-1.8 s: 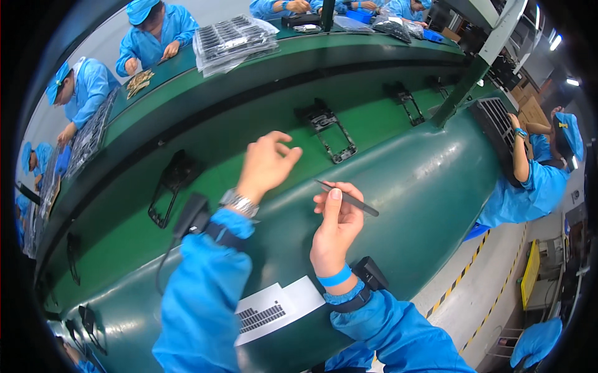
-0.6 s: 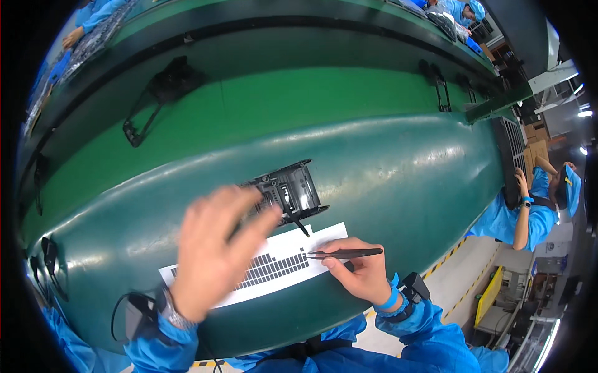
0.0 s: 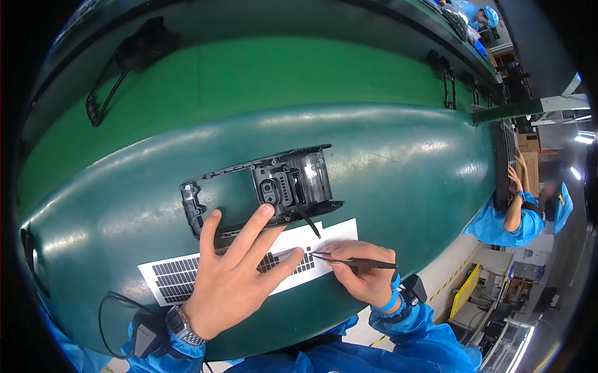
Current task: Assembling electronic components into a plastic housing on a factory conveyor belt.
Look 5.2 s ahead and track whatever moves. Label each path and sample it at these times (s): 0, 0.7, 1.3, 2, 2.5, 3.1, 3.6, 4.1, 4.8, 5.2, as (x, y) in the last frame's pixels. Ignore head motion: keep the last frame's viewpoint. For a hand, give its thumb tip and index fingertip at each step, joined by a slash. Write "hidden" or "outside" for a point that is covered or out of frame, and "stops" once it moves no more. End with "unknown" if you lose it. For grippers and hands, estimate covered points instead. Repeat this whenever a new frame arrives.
black tweezers: (356, 262) (357, 265) (381, 260) (332, 157) (341, 178) (336, 194) (337, 195) (339, 196) (347, 184) (363, 164)
black plastic housing: (257, 190) (257, 190) (257, 190) (267, 202) (272, 207) (275, 207) (277, 208) (279, 208) (271, 203) (266, 193)
left hand: (275, 271)/(291, 256) (276, 275)/(294, 258) (274, 277)/(290, 259) (268, 239)/(243, 169) (269, 241)/(245, 170) unknown
right hand: (332, 262)/(333, 252) (331, 265)/(333, 257) (352, 264)/(358, 254) (295, 163)/(301, 148) (298, 176)/(306, 164) (295, 185)/(300, 174) (294, 187)/(300, 175) (297, 187)/(302, 176) (309, 177)/(317, 165) (328, 164)/(337, 147)

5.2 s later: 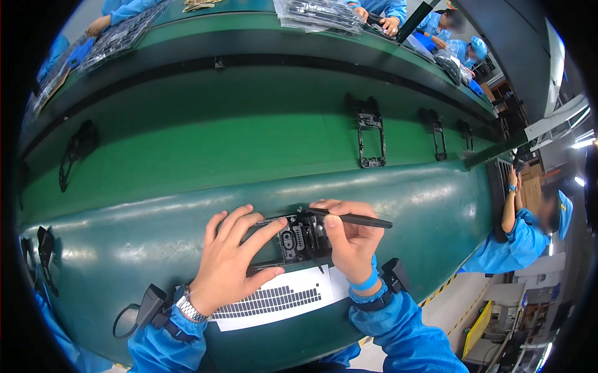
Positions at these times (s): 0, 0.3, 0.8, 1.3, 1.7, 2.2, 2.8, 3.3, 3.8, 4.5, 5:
black tweezers: (349, 218) (412, 184) (411, 182) (401, 182) (388, 174) (369, 176) (349, 215) (348, 220) stops
black plastic housing: (278, 242) (234, 191) (168, 108) stops
black plastic housing: (370, 135) (370, 135) (370, 135) (336, 99) (304, 195) (290, 222) (296, 240) (304, 242) (307, 243) stops
left hand: (283, 273)/(277, 224) (242, 223)/(241, 170) (270, 109)/(263, 69) (326, 113)/(305, 74) (264, 222)/(274, 163) (261, 252)/(265, 207) (307, 263)/(290, 213) (313, 264)/(297, 215) (311, 266)/(295, 217) (312, 266)/(294, 219) (309, 264)/(298, 228)
right hand: (325, 219)/(331, 207) (399, 179)/(397, 174) (402, 171)/(401, 166) (396, 172)/(396, 166) (381, 163)/(378, 157) (359, 172)/(356, 167) (323, 219)/(328, 209) (325, 222)/(330, 212) (324, 223)/(328, 213) (324, 223)/(327, 214) (321, 224)/(324, 215)

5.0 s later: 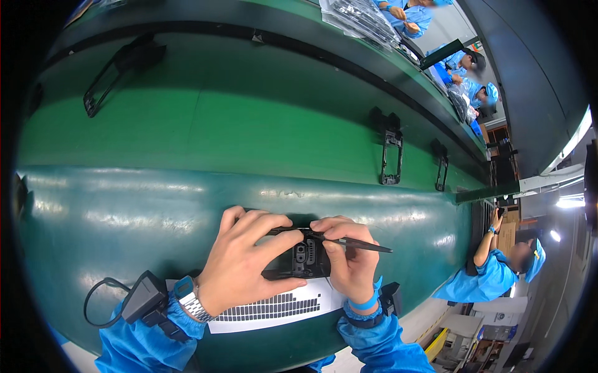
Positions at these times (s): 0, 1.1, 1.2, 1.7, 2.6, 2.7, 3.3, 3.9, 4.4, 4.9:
black tweezers: (351, 242) (411, 215) (411, 214) (408, 213) (376, 224) (362, 224) (352, 238) (351, 237) (347, 238) (378, 235)
black plastic housing: (291, 255) (304, 209) (300, 189) (123, 76) stops
black plastic housing: (392, 152) (392, 152) (392, 152) (392, 152) (268, 248) (269, 250) (291, 261) stops
left hand: (300, 282)/(295, 242) (271, 231)/(267, 168) (266, 211)/(260, 146) (353, 123)/(319, 75) (278, 282)/(293, 225) (284, 286)/(291, 229) (292, 291)/(292, 236) (293, 289)/(292, 236) (292, 289)/(294, 243) (288, 289)/(293, 244)
right hand: (319, 240)/(327, 232) (405, 212)/(404, 203) (408, 210)/(406, 201) (405, 205)/(404, 197) (351, 229)/(369, 205) (338, 230)/(356, 203) (320, 240)/(334, 213) (319, 241)/(331, 212) (315, 242)/(325, 214) (351, 237)/(373, 214)

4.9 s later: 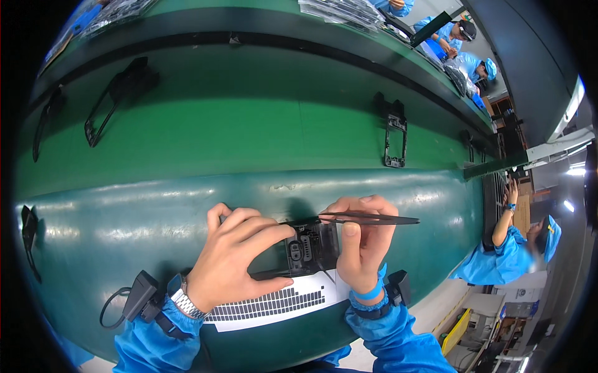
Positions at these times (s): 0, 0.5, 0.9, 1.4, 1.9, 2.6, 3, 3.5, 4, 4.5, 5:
black tweezers: (370, 219) (417, 196) (405, 196) (409, 199) (362, 291) (358, 302) (358, 306) (359, 309) (387, 290) (360, 199) (361, 203)
black plastic housing: (286, 252) (267, 211) (129, 100) stops
black plastic housing: (395, 136) (395, 136) (395, 136) (362, 94) (302, 226) (298, 227) (295, 228) (295, 228) (296, 227) (301, 237) (307, 239)
left hand: (287, 282)/(286, 236) (268, 242)/(269, 184) (263, 102)/(260, 58) (358, 112)/(342, 63) (282, 256)/(305, 195) (309, 287)/(327, 233) (308, 288)/(325, 234) unknown
right hand: (342, 224)/(362, 198) (414, 192)/(417, 181) (402, 186)/(402, 181) (402, 187)/(404, 182) (336, 299)/(338, 289) (338, 302)/(339, 293) (337, 304)/(338, 296) (337, 306)/(338, 300) (368, 296)/(374, 281) (337, 205)/(338, 194) (339, 209)/(341, 199)

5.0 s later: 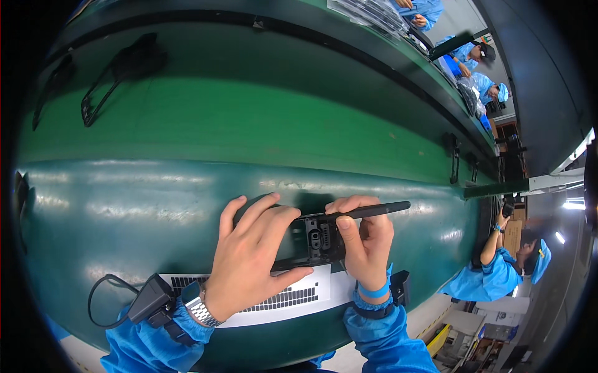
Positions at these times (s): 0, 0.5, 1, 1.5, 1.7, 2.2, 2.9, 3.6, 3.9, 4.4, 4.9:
black tweezers: (362, 212) (362, 212) (362, 212) (361, 212) (361, 212) (388, 207) (424, 205) (393, 245) (344, 299) stops
black plastic housing: (300, 242) (300, 242) (300, 242) (301, 241) (300, 242) (301, 241) (279, 111) (221, 72) stops
right hand: (337, 216)/(341, 204) (336, 217)/(340, 205) (336, 216)/(340, 206) (335, 216)/(338, 204) (334, 216)/(337, 206) (363, 208)/(371, 193) (419, 197)/(416, 189) (358, 247)/(365, 229) (316, 307)/(316, 298) (321, 300)/(321, 291) (322, 299)/(321, 292)

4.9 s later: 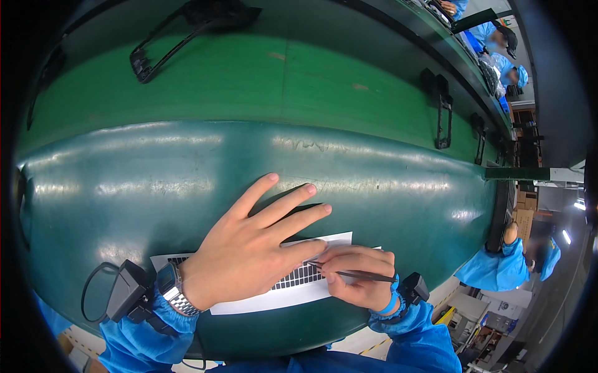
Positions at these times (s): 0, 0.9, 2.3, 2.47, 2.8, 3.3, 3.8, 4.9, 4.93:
black tweezers: (353, 273) (422, 199) (460, 204) (424, 198) (393, 199) (394, 201) (394, 202) (385, 202) (386, 202)
black plastic housing: (443, 114) (443, 114) (323, 215) (319, 222) (319, 226) (321, 227) stops
left hand: (299, 267)/(317, 249) (290, 260)/(312, 244) (288, 244)/(314, 168) (296, 251)/(317, 185) (306, 260)/(325, 190) (307, 264)/(323, 192) (307, 263)/(324, 192) (307, 261)/(327, 212) (306, 261)/(327, 212)
right hand: (325, 273)/(325, 265) (394, 199)/(401, 183) (445, 195)/(450, 182) (392, 200)/(401, 183) (364, 200)/(377, 185) (357, 204)/(374, 186) (358, 204)/(375, 187) (356, 204)/(367, 189) (356, 204)/(367, 189)

